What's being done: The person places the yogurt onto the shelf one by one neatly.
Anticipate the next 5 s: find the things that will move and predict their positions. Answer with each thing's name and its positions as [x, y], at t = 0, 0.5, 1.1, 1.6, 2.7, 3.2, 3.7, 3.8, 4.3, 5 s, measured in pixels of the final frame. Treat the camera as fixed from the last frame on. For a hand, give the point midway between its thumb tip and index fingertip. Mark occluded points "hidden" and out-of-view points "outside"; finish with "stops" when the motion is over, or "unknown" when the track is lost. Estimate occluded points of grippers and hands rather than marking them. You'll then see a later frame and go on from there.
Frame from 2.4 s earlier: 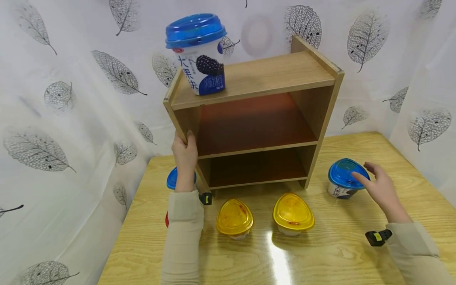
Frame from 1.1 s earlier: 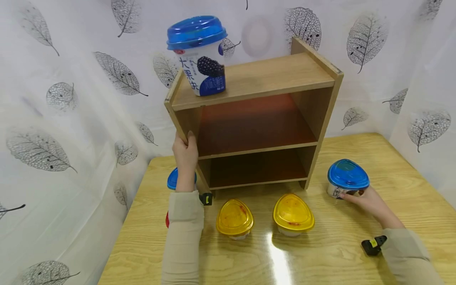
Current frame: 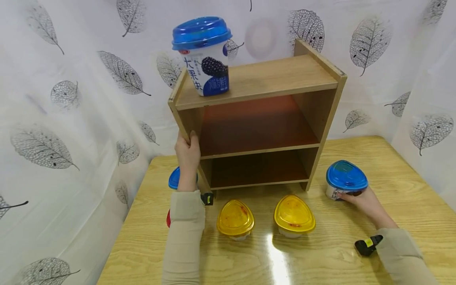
blue-lidded blackberry yogurt cup: [345, 180] [347, 173] [358, 157] [367, 140] [399, 83] [396, 50] [368, 29] [357, 27] [311, 38] [294, 44]
right hand: [346, 183] [346, 174] [355, 158] [365, 142] [390, 85] [387, 55] [362, 30] [352, 29] [310, 43] [295, 50]

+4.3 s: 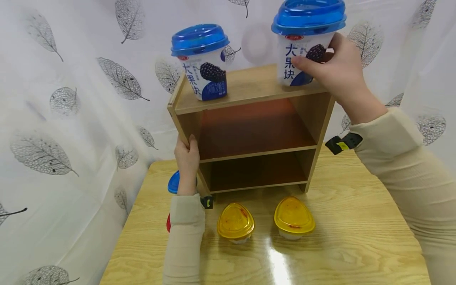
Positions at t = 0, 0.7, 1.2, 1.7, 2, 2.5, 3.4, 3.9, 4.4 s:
blue-lidded blackberry yogurt cup: [305, 43] [289, 49] stops
left hand: [191, 134] [191, 134] [191, 134] [192, 134] [192, 134] [191, 132] [192, 146] [240, 174] [277, 194]
right hand: [305, 48] [290, 54] [325, 45] [337, 92] [316, 104] [316, 108] stops

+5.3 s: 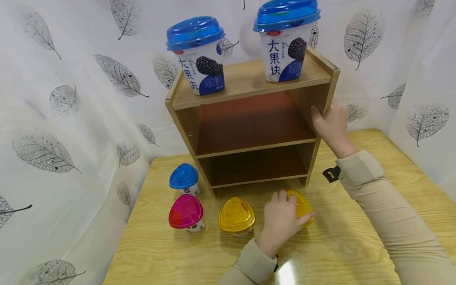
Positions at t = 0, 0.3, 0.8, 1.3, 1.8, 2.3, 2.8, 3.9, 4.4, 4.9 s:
yellow-lidded mango yogurt cup: [294, 211] [294, 210] [293, 210] [288, 210] [288, 209] [287, 205] [287, 204] [292, 207] stops
left hand: [303, 209] [303, 210] [302, 215] [295, 221] [294, 205] [287, 203] [284, 198] [286, 208] [287, 211] [290, 212]

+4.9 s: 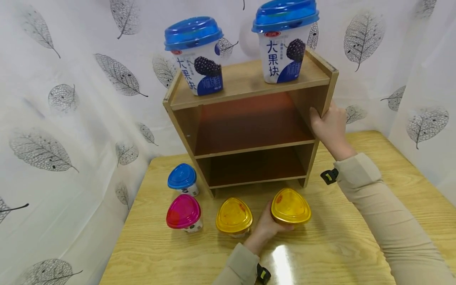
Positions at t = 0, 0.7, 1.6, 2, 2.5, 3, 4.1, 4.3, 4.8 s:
yellow-lidded mango yogurt cup: [290, 208] [293, 209] [283, 197] [252, 176] [213, 141] [213, 134] [210, 130] stops
left hand: [288, 213] [292, 214] [283, 202] [256, 184] [215, 149] [210, 143] [205, 137] [205, 143] [216, 144]

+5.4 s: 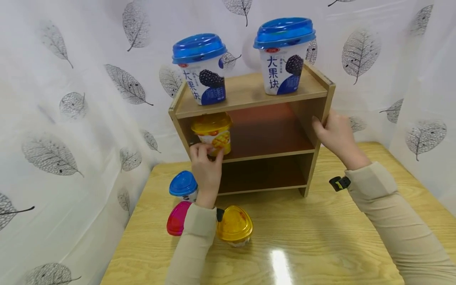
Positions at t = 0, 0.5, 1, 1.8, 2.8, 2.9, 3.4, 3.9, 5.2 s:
yellow-lidded mango yogurt cup: [234, 226] [234, 226] [234, 226] [234, 226] [237, 224] [236, 224] [234, 220] [233, 219] [233, 215]
left hand: [217, 149] [219, 148] [230, 166] [242, 204] [240, 216] [240, 217] [236, 217] [235, 207] [235, 206]

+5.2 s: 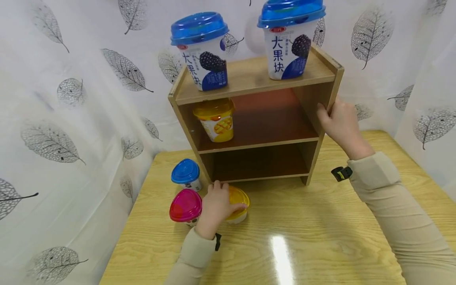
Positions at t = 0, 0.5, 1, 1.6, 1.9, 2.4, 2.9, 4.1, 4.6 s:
yellow-lidded mango yogurt cup: [234, 204] [234, 203] [235, 204] [235, 204] [236, 204] [236, 204] [235, 204] [238, 203] [248, 192]
left hand: [237, 196] [240, 196] [238, 199] [235, 200] [236, 201] [233, 201] [228, 204] [235, 208] [244, 197]

